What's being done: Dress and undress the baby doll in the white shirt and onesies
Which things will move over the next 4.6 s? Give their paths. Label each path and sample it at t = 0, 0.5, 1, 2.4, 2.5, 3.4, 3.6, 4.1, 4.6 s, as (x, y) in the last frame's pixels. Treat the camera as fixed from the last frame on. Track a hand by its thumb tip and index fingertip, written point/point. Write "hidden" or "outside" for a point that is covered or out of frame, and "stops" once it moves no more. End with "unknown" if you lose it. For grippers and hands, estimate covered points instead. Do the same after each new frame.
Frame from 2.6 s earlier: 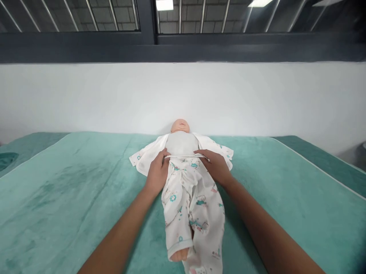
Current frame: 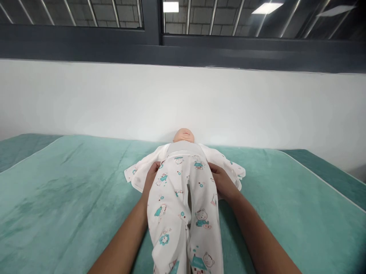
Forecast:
white printed baby pants: (185, 202) (186, 204) (189, 194) (187, 193) (187, 193) (190, 222) (189, 222) (193, 237) (195, 233)
left hand: (166, 164)/(168, 168) (171, 159)/(174, 158) (168, 148)/(171, 151) (165, 148)/(164, 149) (165, 149)/(166, 147) (152, 258)/(157, 248) outside outside outside
right hand: (201, 171)/(198, 169) (203, 165)/(199, 164) (200, 149)/(201, 154) (196, 144)/(197, 149) (194, 146)/(196, 149) (230, 250)/(226, 242) outside outside outside

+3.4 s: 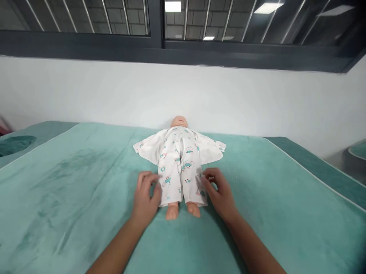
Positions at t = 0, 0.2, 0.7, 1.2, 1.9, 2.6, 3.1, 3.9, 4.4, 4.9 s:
white printed baby pants: (181, 166) (180, 166) (181, 171) (183, 169) (181, 170) (183, 170) (183, 167) (183, 174) (180, 172) (181, 171)
left hand: (156, 183)/(159, 179) (159, 208)/(163, 194) (159, 221)/(165, 218) (177, 221)/(176, 203) (171, 217)/(171, 206) (178, 226)/(177, 207) (197, 216)/(197, 207) (165, 205)/(172, 201) (165, 165)/(169, 159) (173, 168)/(176, 162)
right hand: (204, 178)/(203, 176) (204, 204)/(201, 192) (202, 207)/(199, 203) (209, 208)/(213, 211) (203, 211)/(207, 212) (198, 212)/(199, 215) (204, 218)/(204, 216) (213, 195)/(210, 199) (194, 168)/(186, 169) (192, 167)/(188, 166)

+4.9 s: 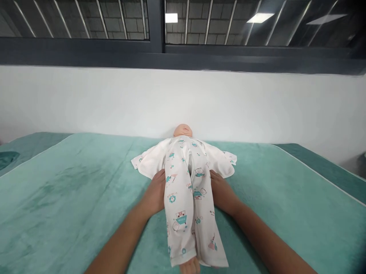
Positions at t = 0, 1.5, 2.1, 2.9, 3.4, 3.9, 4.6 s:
white printed baby pants: (189, 194) (189, 203) stops
white printed baby shirt: (154, 158) (155, 165) (188, 160) (187, 163) (185, 165) stops
left hand: (179, 191)/(183, 182) (144, 169)/(139, 165) (145, 162)/(146, 164) (179, 140)/(184, 134) (178, 139)/(181, 137) (184, 137)/(184, 139) (184, 136)/(186, 135)
right hand: (202, 187)/(197, 185) (227, 170)/(229, 173) (199, 154)/(200, 168) (200, 153)/(200, 155) (187, 139)/(188, 144) (190, 138)/(188, 140) (187, 137)/(186, 137)

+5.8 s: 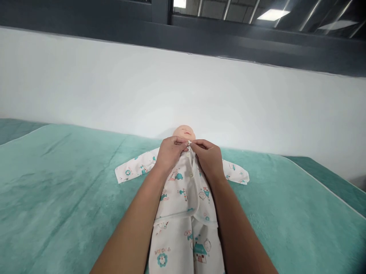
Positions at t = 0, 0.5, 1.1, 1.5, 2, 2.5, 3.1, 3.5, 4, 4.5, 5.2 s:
left hand: (189, 143)/(189, 145) (187, 145)/(186, 142) (187, 145)/(186, 144) (186, 150)/(187, 155) (187, 161)/(187, 162) (193, 158)/(195, 160) (195, 158)/(191, 162) (197, 158)/(192, 161) (190, 161)/(190, 155) (191, 158)/(191, 156) (187, 186)/(187, 186)
right hand: (193, 145)/(190, 144) (190, 146)/(186, 149) (189, 149)/(190, 146) (192, 154)/(193, 156) (194, 163)/(194, 169) (197, 159)/(194, 160) (199, 159)/(195, 159) (194, 164)/(194, 160) (194, 164)/(195, 160) (195, 161)/(193, 160) (195, 191)/(201, 200)

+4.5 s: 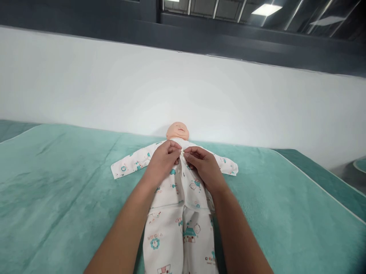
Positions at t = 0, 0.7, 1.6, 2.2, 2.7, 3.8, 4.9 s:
left hand: (182, 152)/(182, 150) (178, 177)/(179, 177) (188, 170)/(185, 173) (184, 169)/(183, 173) (187, 169)/(181, 174) (185, 173)/(184, 169) (185, 170)/(184, 171)
right hand: (186, 154)/(185, 154) (186, 181)/(191, 188) (190, 165)/(189, 178) (188, 165)/(186, 177) (188, 165)/(190, 179) (183, 174)/(187, 172) (185, 175)/(187, 172)

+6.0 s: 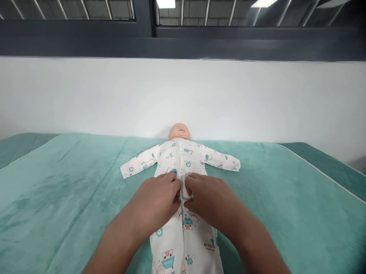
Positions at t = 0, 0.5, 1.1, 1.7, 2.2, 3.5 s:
white printed baby pants: (185, 239) (185, 239) (185, 239) (185, 239) (185, 239) (187, 249)
white printed baby shirt: (182, 167) (181, 169) (182, 170) (181, 173) (183, 172) (184, 204)
left hand: (174, 198)/(175, 203) (168, 209)/(168, 216) (141, 167)/(137, 157) (116, 168)/(114, 156) (118, 162)/(115, 158) outside
right hand: (196, 199)/(197, 198) (200, 204)/(208, 207) (200, 158)/(197, 149) (231, 161)/(235, 167) (238, 153)/(239, 157) outside

